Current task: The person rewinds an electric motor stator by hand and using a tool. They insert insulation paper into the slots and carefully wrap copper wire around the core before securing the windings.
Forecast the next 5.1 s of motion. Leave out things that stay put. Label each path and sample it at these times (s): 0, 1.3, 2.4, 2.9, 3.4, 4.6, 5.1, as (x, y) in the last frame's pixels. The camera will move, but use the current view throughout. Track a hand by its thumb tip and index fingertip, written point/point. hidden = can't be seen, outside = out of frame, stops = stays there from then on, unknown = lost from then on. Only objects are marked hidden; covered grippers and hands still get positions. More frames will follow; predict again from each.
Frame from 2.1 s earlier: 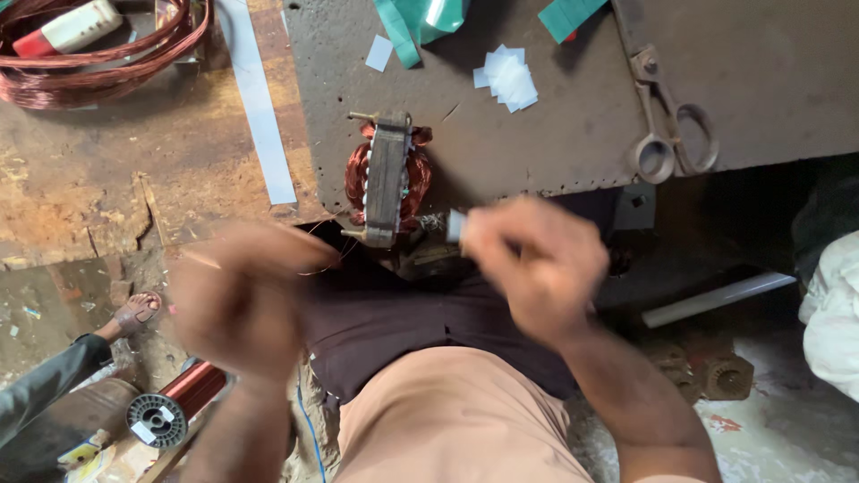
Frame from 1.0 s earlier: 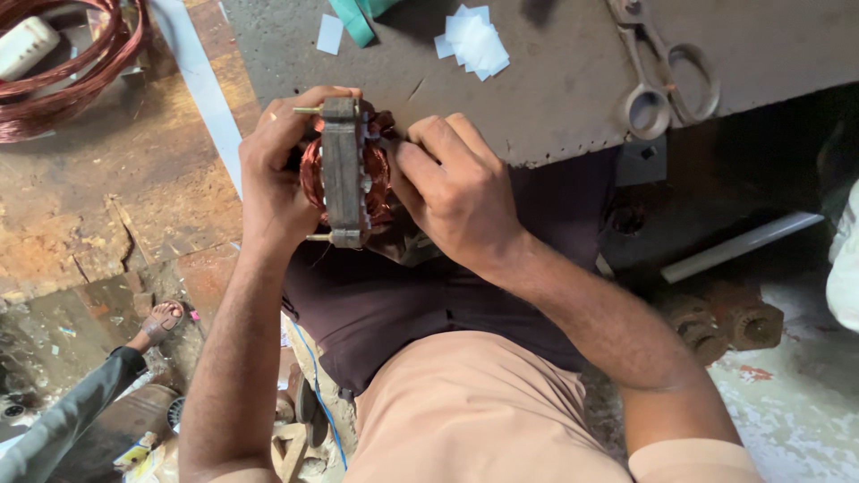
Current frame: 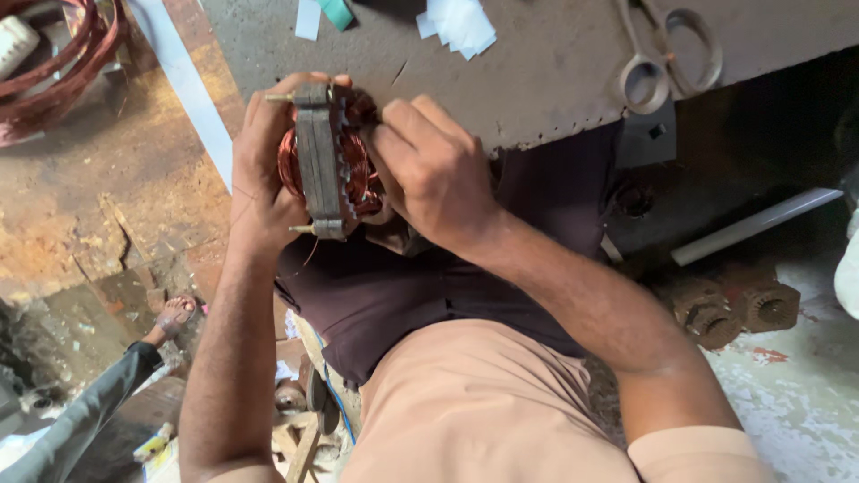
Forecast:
motor stator with copper windings: (321, 161) (321, 169) (319, 168) (331, 135) (316, 135) (301, 186) (345, 151)
left hand: (337, 142)/(320, 89) (337, 148)/(338, 103) (343, 203)/(264, 164) (307, 113)/(285, 91) (283, 115)/(282, 102) (286, 200)/(233, 139) (300, 141)/(290, 85)
right hand: (379, 143)/(388, 144) (372, 144)/(393, 119) (375, 211)/(373, 197) (331, 231)/(320, 196) (337, 221)/(323, 202) (363, 252)/(358, 247) (384, 215)/(343, 213)

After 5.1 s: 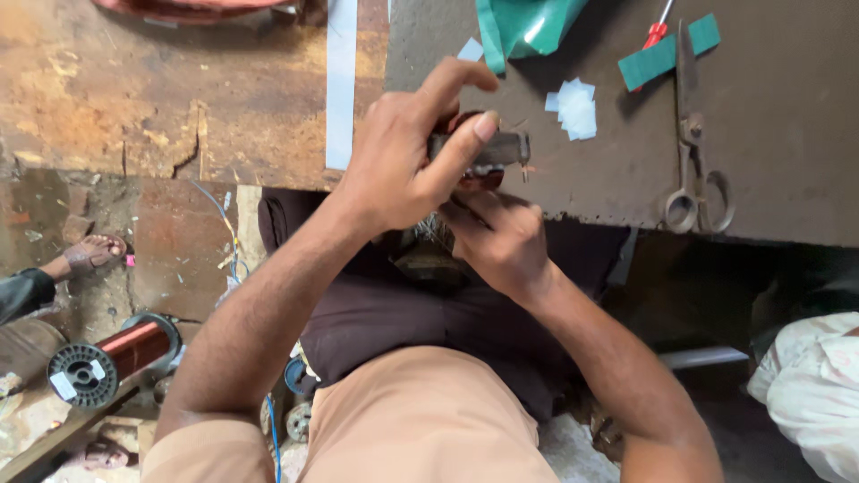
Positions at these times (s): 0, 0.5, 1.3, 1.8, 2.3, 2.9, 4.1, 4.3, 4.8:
motor stator with copper windings: (481, 150) (494, 142) (496, 139) (472, 157) (477, 158) (476, 150) (478, 155) (473, 173) (469, 175)
left hand: (487, 125)/(489, 82) (508, 115)/(504, 87) (501, 105)/(501, 90) (446, 91)/(466, 56) (448, 220)/(439, 179) (452, 222)/(431, 179) (441, 208)/(437, 182) (450, 177)/(452, 171) (445, 128)/(447, 167)
right hand: (462, 217)/(439, 199) (431, 200)/(457, 193) (456, 214)/(445, 190) (458, 220)/(476, 196) (458, 217)/(478, 201) (463, 220)/(484, 200) (490, 208)/(492, 192) (508, 177)/(493, 170) (507, 183)/(504, 152)

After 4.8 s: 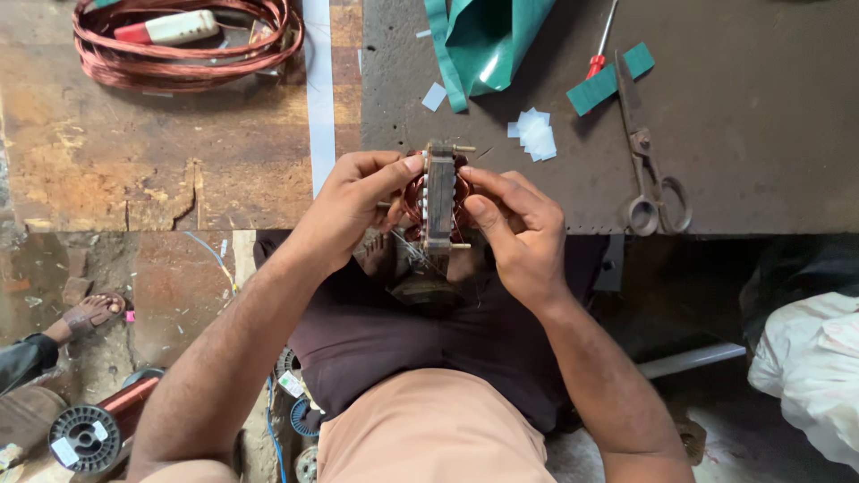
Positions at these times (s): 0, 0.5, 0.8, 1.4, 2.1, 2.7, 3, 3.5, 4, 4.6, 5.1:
motor stator with copper windings: (439, 197) (443, 228) (445, 207) (420, 178) (419, 173) (412, 170) (413, 163) (415, 158) (414, 157) (415, 164) (430, 160)
red-handled screwdriver: (597, 62) (597, 62) (597, 62) (711, 29) (428, 231) (426, 236) (417, 220) (418, 215) (420, 216) (415, 219) (399, 232)
left hand: (412, 158)/(419, 192) (453, 305)/(478, 185) (466, 243)/(433, 184) (423, 160)/(391, 119) (434, 172)/(393, 150) (434, 170)/(388, 143) (431, 158)/(386, 141) (432, 155)/(388, 137) (434, 157)/(390, 142) (425, 145)/(400, 100) (439, 134)/(439, 127)
right hand: (474, 201)/(468, 173) (480, 255)/(485, 261) (616, 101)/(619, 109) (700, 25)/(708, 26) (438, 256)/(439, 232) (436, 257)/(431, 235) (427, 245)/(420, 222) (426, 236)/(422, 226) (434, 239)/(420, 221) (383, 249)/(392, 226) (381, 266)/(403, 272)

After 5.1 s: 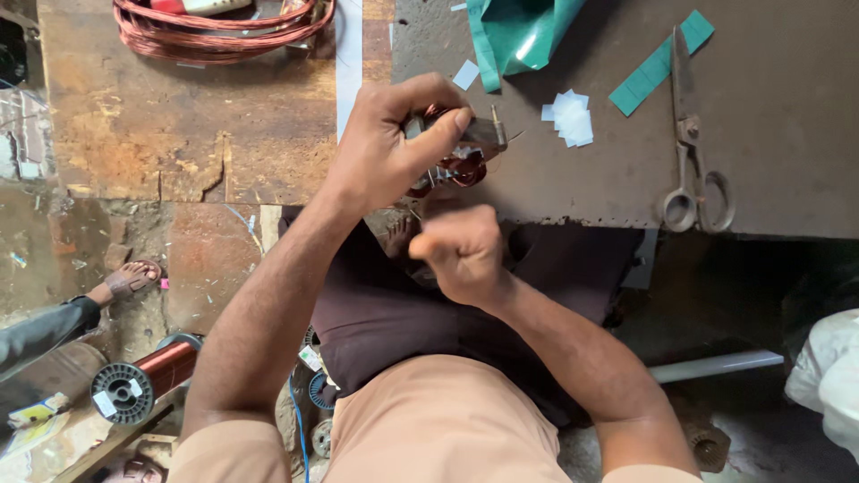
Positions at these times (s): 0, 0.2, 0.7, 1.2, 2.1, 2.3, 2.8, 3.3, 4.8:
motor stator with copper windings: (454, 144) (452, 120) (446, 121) (483, 134) (486, 149) (490, 143) (479, 132) (444, 158) (449, 178)
red-handled screwdriver: (417, 217) (438, 181) (435, 202) (467, 217) (469, 202) (469, 199) (470, 191) (594, 170) (618, 70)
left hand: (465, 116)/(465, 109) (456, 93)/(452, 99) (450, 78)/(454, 73) (504, 130)/(464, 80) (509, 151)/(477, 91) (512, 150)/(490, 85) (497, 97)/(465, 65) (429, 150)/(399, 120) unknown
right hand: (397, 252)/(419, 259) (376, 264)/(429, 267) (397, 309)/(458, 310) (422, 306)/(473, 308) (391, 257)/(435, 268) (385, 252)/(422, 262) (408, 263)/(452, 279) (521, 226)/(571, 257) (562, 211)/(561, 207)

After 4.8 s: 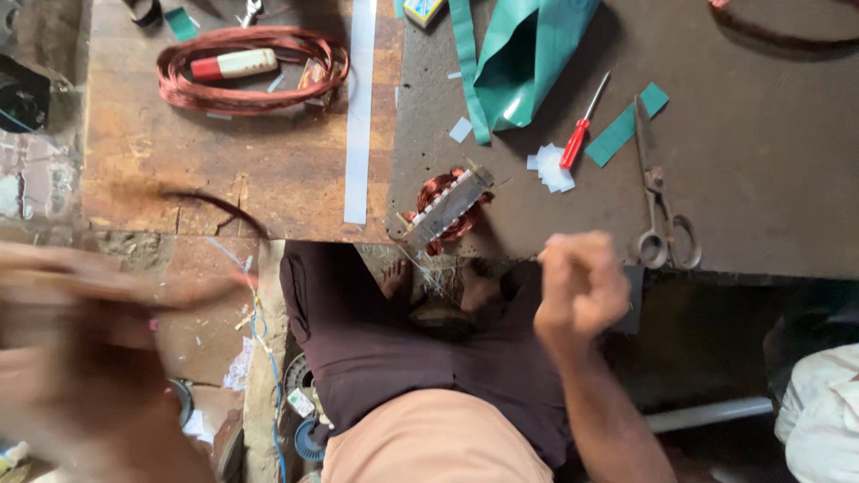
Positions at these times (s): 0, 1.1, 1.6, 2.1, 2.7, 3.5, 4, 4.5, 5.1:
small copper wire coil: hidden (457, 353) (489, 354) (478, 384) (478, 299) (491, 292) (523, 325) (563, 330) (509, 250)
right hand: (549, 245)/(548, 241) (484, 363)/(482, 348) (599, 394)/(583, 386) (590, 370)/(567, 393) (566, 315)/(554, 305) (485, 335)/(493, 320) (506, 359)/(515, 346) (541, 347)/(552, 342) (501, 272)/(512, 267)

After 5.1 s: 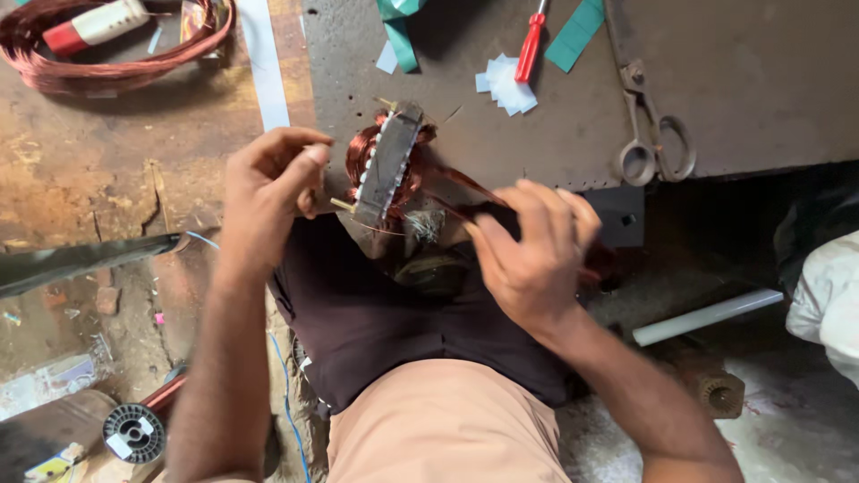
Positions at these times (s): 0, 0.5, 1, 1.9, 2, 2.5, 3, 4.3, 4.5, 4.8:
motor stator with copper windings: (387, 164) (376, 159) (376, 160) (372, 163) (367, 162) (373, 162) (368, 155) (389, 160) stops
small copper wire coil: (476, 199) (434, 150) (431, 145) (429, 143) (429, 143) (431, 142) (425, 141) (448, 160) stops
small white insulation paper piece: hidden hidden hidden hidden hidden hidden hidden (499, 257) (490, 267) (475, 292)
left hand: (317, 148)/(329, 143) (360, 137)/(364, 129) (358, 138)/(354, 137) (358, 145)/(359, 140) (359, 140)/(363, 135) (368, 139)/(366, 135) (373, 134)/(361, 127) (489, 264)/(495, 239) (478, 272)/(485, 256) (448, 287)/(449, 283)
right hand: (473, 226)/(483, 218) (423, 163)/(426, 150) (417, 160)/(422, 155) (417, 158)/(421, 150) (415, 158)/(419, 149) (417, 159)/(419, 148) (420, 167)/(417, 154) (511, 267)/(518, 247) (496, 275)/(505, 254) (478, 285)/(485, 273)

